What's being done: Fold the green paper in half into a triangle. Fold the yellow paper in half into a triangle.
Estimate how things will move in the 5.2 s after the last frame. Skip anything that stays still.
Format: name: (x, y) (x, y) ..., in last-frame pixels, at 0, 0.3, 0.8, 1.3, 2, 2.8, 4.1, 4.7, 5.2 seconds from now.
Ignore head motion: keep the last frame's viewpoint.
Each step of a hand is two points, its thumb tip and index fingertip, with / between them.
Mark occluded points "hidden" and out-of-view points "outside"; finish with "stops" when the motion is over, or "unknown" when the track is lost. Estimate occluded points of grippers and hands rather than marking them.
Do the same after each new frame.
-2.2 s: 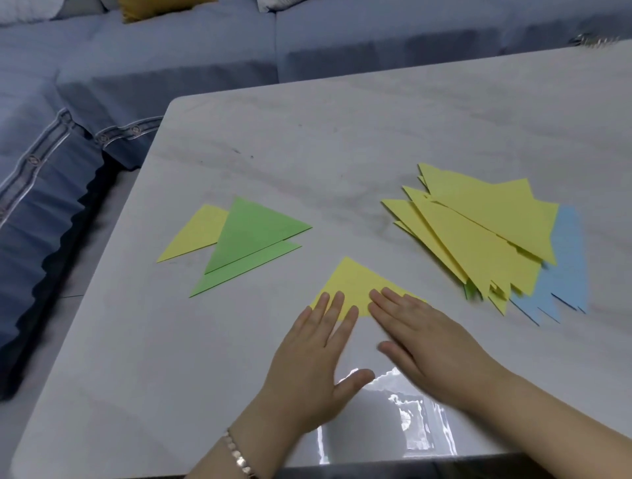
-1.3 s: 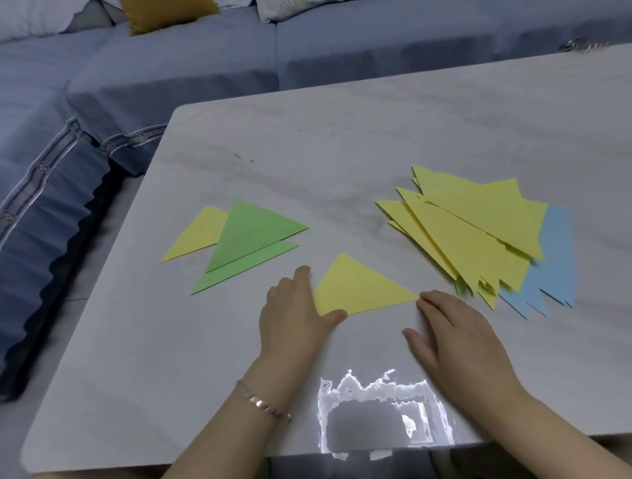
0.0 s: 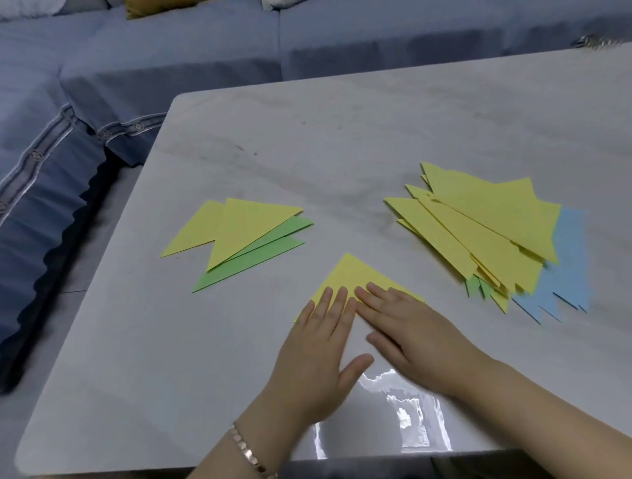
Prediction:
yellow paper triangle: (354, 281) (354, 287) (354, 291) (358, 284) (266, 243) (286, 260) stops
yellow paper triangle: hidden hidden hidden hidden (456, 228) (348, 292) (358, 304) (269, 230) (265, 241)
left hand: (366, 341)/(346, 305) (371, 354)/(355, 308) (302, 336)/(291, 330) (338, 282)/(305, 253) (250, 237)/(230, 210) (350, 342)/(344, 314) (335, 305)/(299, 270) (252, 234)/(234, 215) (316, 282)/(317, 253)
right hand: (365, 320)/(355, 302) (391, 325)/(389, 308) (419, 322)/(419, 305) (420, 329)/(417, 308) (471, 263)/(478, 264) (368, 332)/(348, 315) (438, 326)/(425, 320) (472, 241)/(484, 200) (439, 259)/(412, 227)

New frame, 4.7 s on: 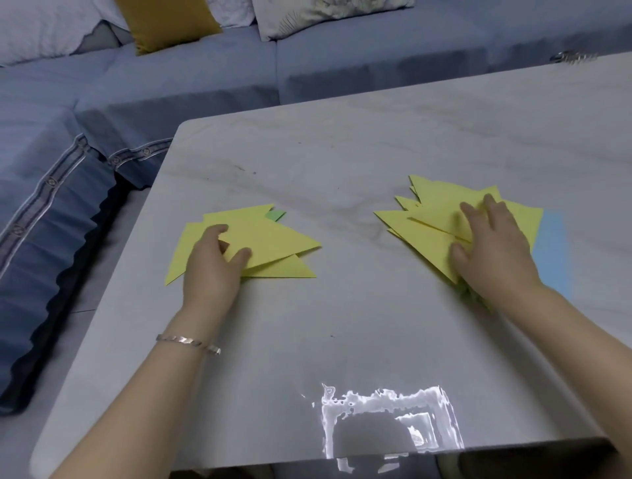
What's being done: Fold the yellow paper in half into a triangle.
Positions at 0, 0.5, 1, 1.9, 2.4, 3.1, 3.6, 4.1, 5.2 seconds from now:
yellow paper triangle: hidden (379, 253) (346, 287) (352, 291) (350, 292) (248, 200) (221, 234) stops
yellow paper triangle: hidden hidden (417, 238) (417, 238) (417, 238) (397, 233) (343, 273) (347, 285) (346, 289)
left hand: (250, 246)/(233, 229) (309, 288)/(309, 261) (351, 337)/(344, 320) (351, 334)/(345, 316) (308, 296)/(291, 307) (235, 227)/(231, 234) (313, 292)/(322, 264) (350, 327)/(346, 318) (313, 311)/(303, 309)
right hand: (457, 246)/(466, 207) (424, 264)/(398, 234) (358, 320)/(357, 308) (416, 304)/(421, 301) (412, 303)/(417, 304) (396, 260)/(407, 227) (374, 291)/(362, 283) (383, 312)/(370, 299) (420, 307)/(406, 287)

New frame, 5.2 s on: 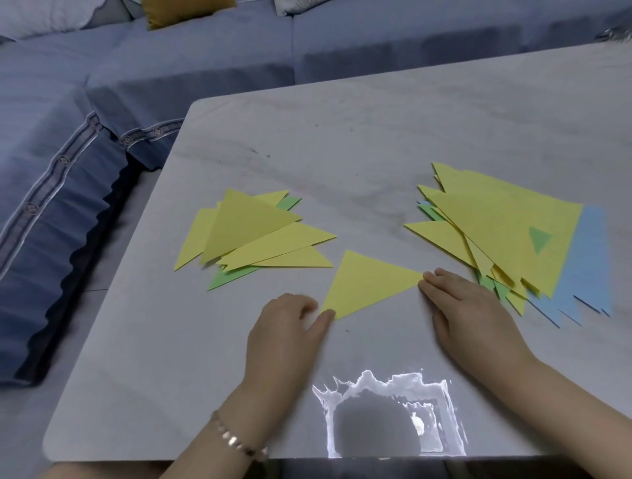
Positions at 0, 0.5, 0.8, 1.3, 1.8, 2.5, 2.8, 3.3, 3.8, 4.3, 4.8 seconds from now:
yellow paper triangle: (363, 282) (367, 258) (271, 220) (269, 231) (269, 231) (269, 231) (269, 231) (269, 231) (269, 231) hidden hidden
yellow paper triangle: (491, 225) (491, 225) (470, 219) (375, 282) (377, 293) (379, 297) (380, 296) (392, 313) (399, 297) (262, 214) (251, 224)
large yellow paper triangle: hidden hidden hidden (494, 212) (494, 212) (494, 212) (494, 212) (494, 212) (483, 203) (388, 227) (360, 273)
left hand: (330, 305)/(318, 302) (330, 270)/(321, 282) (254, 236)/(230, 201) (371, 315)/(377, 298) (377, 322)/(375, 320) (311, 322)/(311, 315) (341, 290)/(320, 289) (342, 279)/(331, 276) (364, 303)/(355, 299) (229, 220)/(216, 195) (370, 324)/(364, 310)
right hand: (441, 305)/(427, 283) (469, 262)/(471, 228) (470, 248)/(484, 226) (377, 299)/(369, 292) (410, 331)/(399, 322) (455, 342)/(442, 327) (450, 334)/(442, 329) (463, 255)/(474, 226) (480, 258)/(479, 257) (434, 281)/(411, 251) (390, 329)/(371, 305)

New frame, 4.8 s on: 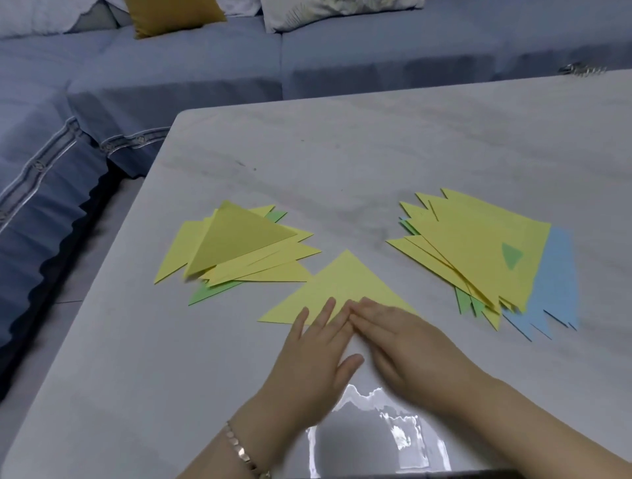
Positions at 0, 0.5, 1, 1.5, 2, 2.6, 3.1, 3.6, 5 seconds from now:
large yellow paper triangle: (344, 288) (346, 299) (347, 298) (268, 196) (234, 241) (234, 241) (234, 241) (234, 241) hidden
yellow paper triangle: (469, 249) (469, 249) (469, 249) (445, 240) (341, 290) (345, 302) (343, 308) (346, 305) (248, 244)
yellow paper triangle: hidden hidden hidden hidden (472, 254) (472, 254) (472, 254) (472, 254) (365, 289)
left hand: (353, 339)/(348, 325) (327, 352)/(304, 316) (317, 303)/(285, 284) (247, 227)/(232, 234) (293, 278)/(289, 253) (358, 369)/(349, 316) (303, 356)/(298, 346) (333, 316)/(301, 289) (362, 331)/(356, 318)
right hand: (373, 344)/(354, 319) (382, 367)/(388, 331) (435, 329)/(441, 346) (455, 256)/(460, 268) (375, 298)/(357, 283) (383, 349)/(377, 318) (415, 339)/(414, 319) (416, 326)/(413, 326) (373, 326)/(362, 317)

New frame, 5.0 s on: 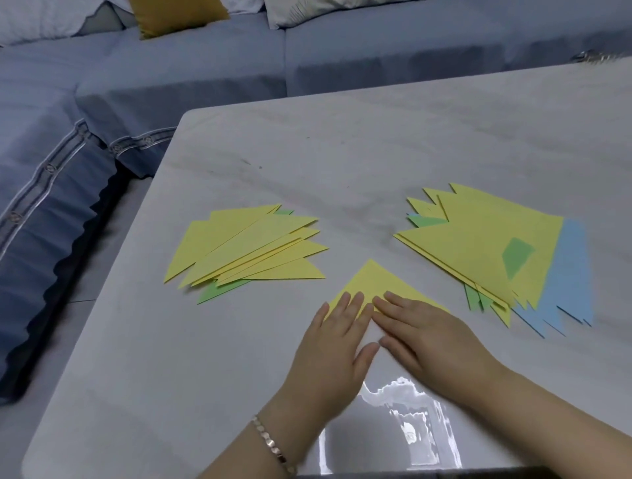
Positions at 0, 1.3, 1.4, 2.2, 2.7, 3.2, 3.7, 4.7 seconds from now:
yellow paper triangle: (373, 286) (382, 294) (383, 294) (232, 227) (232, 227) (232, 227) (232, 227) hidden
yellow paper triangle: (466, 252) (466, 252) (466, 252) (387, 270) (376, 293) (375, 295) (378, 296) (248, 228)
yellow paper triangle: hidden hidden hidden (442, 254) (442, 254) (442, 254) (442, 254) (414, 258)
left hand: (371, 329)/(364, 315) (362, 305)/(334, 283) (353, 297)/(339, 300) (302, 273)/(298, 249) (375, 351)/(367, 311) (432, 350)/(406, 334) (329, 335)/(323, 327) (226, 236)/(201, 225)
right hand: (382, 324)/(371, 315) (451, 320)/(447, 317) (449, 314)/(450, 316) (393, 277)/(392, 275) (397, 335)/(386, 319) (442, 326)/(436, 319) (443, 333)/(438, 319) (424, 289)/(436, 268)

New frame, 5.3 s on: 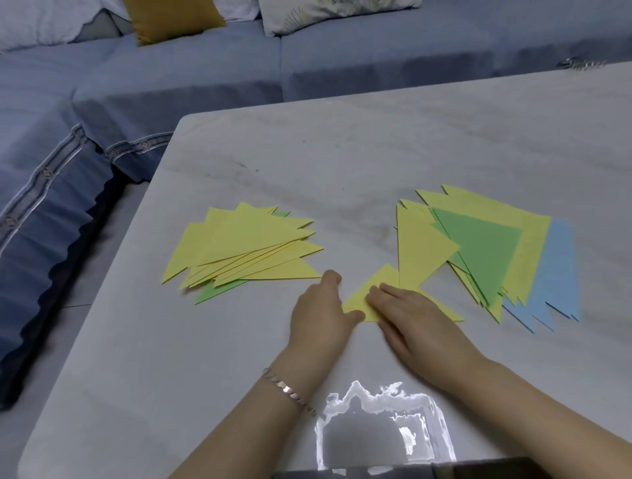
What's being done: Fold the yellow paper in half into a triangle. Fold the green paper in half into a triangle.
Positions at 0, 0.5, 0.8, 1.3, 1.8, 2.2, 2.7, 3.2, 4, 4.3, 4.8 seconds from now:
yellow paper triangle: (383, 291) (354, 297) (352, 286) (355, 297) (351, 299) (354, 297) (260, 217) (254, 246) stops
yellow paper triangle: (421, 245) (421, 245) (421, 245) (421, 245) (421, 245) (421, 245) (408, 235) (371, 277) (382, 283) (386, 283) (395, 276)
green paper triangle: (484, 247) (484, 247) (484, 247) (484, 247) (484, 247) (484, 247) (484, 247) (484, 247) (484, 247) (484, 247) (477, 232)
left hand: (361, 306)/(340, 274) (316, 296)/(309, 281) (354, 338)/(341, 301) (358, 352)/(350, 317) (287, 322)/(280, 339) (337, 313)/(309, 286) (228, 233)/(223, 229) (344, 310)/(346, 290) (340, 307)/(332, 300) (357, 288)/(328, 272) (361, 281)/(346, 281)
right hand: (381, 318)/(373, 298) (382, 301)/(386, 286) (339, 351)/(346, 311) (401, 359)/(409, 313) (401, 359)/(410, 313) (402, 350)/(409, 318) (397, 262)/(417, 248) (403, 310)/(383, 297) (442, 330)/(438, 314) (450, 329)/(444, 319) (455, 261)/(470, 240)

